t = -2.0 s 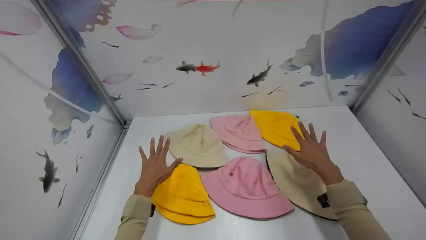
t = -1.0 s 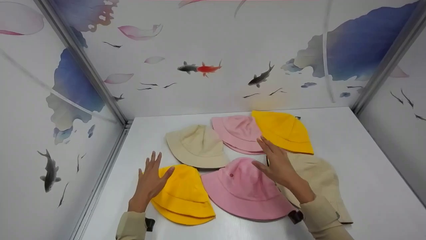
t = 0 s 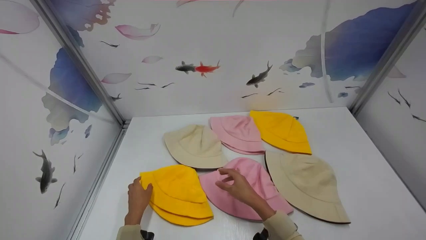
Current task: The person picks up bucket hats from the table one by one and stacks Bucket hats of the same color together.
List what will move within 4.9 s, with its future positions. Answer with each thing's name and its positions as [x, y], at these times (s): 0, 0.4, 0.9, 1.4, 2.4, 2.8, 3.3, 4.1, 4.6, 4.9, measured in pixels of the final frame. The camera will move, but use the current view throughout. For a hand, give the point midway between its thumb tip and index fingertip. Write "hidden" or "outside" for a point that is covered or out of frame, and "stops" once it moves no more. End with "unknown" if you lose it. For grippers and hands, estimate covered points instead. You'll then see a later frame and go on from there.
yellow bucket hat: [178, 194] [178, 195] [177, 195] [177, 196] [188, 180] [197, 176] [208, 174] [220, 175] stops
left hand: [149, 181] [148, 184] [151, 188] [154, 184] [167, 175] [176, 175] [185, 174] [194, 176] stops
right hand: [220, 176] [212, 191] [209, 200] [206, 206] [224, 183] [235, 173] [246, 168] [258, 167] stops

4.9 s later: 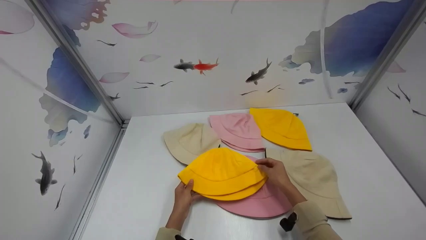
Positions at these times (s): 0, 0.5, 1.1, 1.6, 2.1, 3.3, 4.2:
yellow bucket hat: [282, 128] [282, 128] [282, 128] [282, 128] [279, 127] [280, 125] [276, 116]
right hand: [261, 164] [270, 154] [285, 140] [294, 138] [305, 142] [306, 137] [297, 120]

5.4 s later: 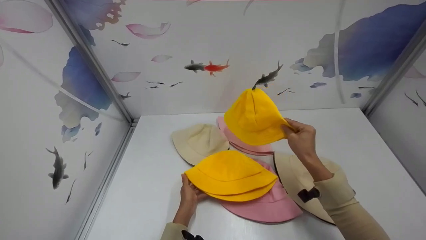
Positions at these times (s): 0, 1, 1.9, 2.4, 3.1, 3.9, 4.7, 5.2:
yellow bucket hat: [230, 176] [231, 187] [237, 195] [237, 195] [237, 196] [248, 204] [251, 203] [253, 201]
yellow bucket hat: [255, 119] [220, 149] [223, 165] [226, 168] [226, 171] [230, 173] [233, 171] [237, 167]
left hand: [194, 172] [190, 173] [200, 170] [205, 174] [207, 177] [208, 176] [212, 173] [209, 173]
right hand: [284, 122] [256, 148] [261, 163] [263, 165] [260, 165] [256, 170] [254, 170] [260, 170]

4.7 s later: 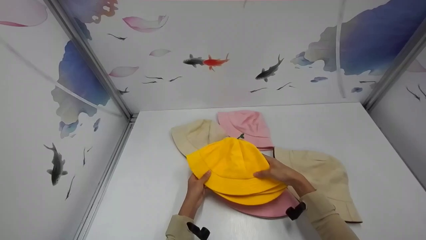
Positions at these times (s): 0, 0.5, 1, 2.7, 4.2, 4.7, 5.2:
yellow bucket hat: [250, 198] [252, 196] [265, 179] [304, 151] [295, 144] [300, 147] [300, 147]
yellow bucket hat: [232, 166] [236, 162] [250, 143] [301, 127] [296, 125] [300, 127] [300, 127]
darker pink bucket hat: [266, 209] [266, 209] [266, 209] [266, 209] [250, 185] [249, 186] [238, 182]
left hand: [211, 168] [209, 168] [210, 171] [217, 175] [225, 178] stops
right hand: [254, 166] [259, 165] [276, 151] [319, 131] [326, 135] [312, 137] [277, 154]

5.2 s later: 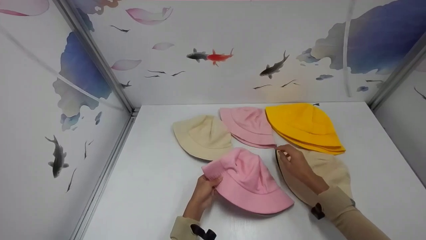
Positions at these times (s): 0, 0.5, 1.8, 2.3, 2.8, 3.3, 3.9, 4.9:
darker pink bucket hat: [246, 181] [241, 178] [230, 177] [227, 179] stops
left hand: [225, 174] [223, 168] [201, 175] [196, 176] [197, 175] [197, 176] [195, 176] [192, 176]
right hand: [279, 152] [261, 170] [258, 168] [256, 169] [263, 160] [267, 147] [274, 139] [273, 139]

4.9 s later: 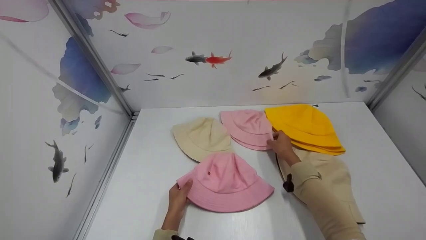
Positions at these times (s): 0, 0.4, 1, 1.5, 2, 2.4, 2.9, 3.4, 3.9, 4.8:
darker pink bucket hat: [225, 183] [225, 183] [225, 183] [225, 183] [225, 183] [227, 187] [230, 195] [232, 203] [230, 205] [229, 208]
light pink bucket hat: [248, 129] [250, 128] [255, 128] [258, 130] [245, 133] [216, 151] [205, 166] [215, 173] [218, 175] [220, 177]
left hand: [192, 179] [192, 177] [191, 176] [193, 175] [196, 178] [189, 172] [181, 172] [193, 173] [194, 175] [197, 178]
right hand: [272, 140] [274, 137] [278, 134] [274, 129] [262, 129] [234, 141] [227, 154] [246, 168] [250, 174] [250, 177]

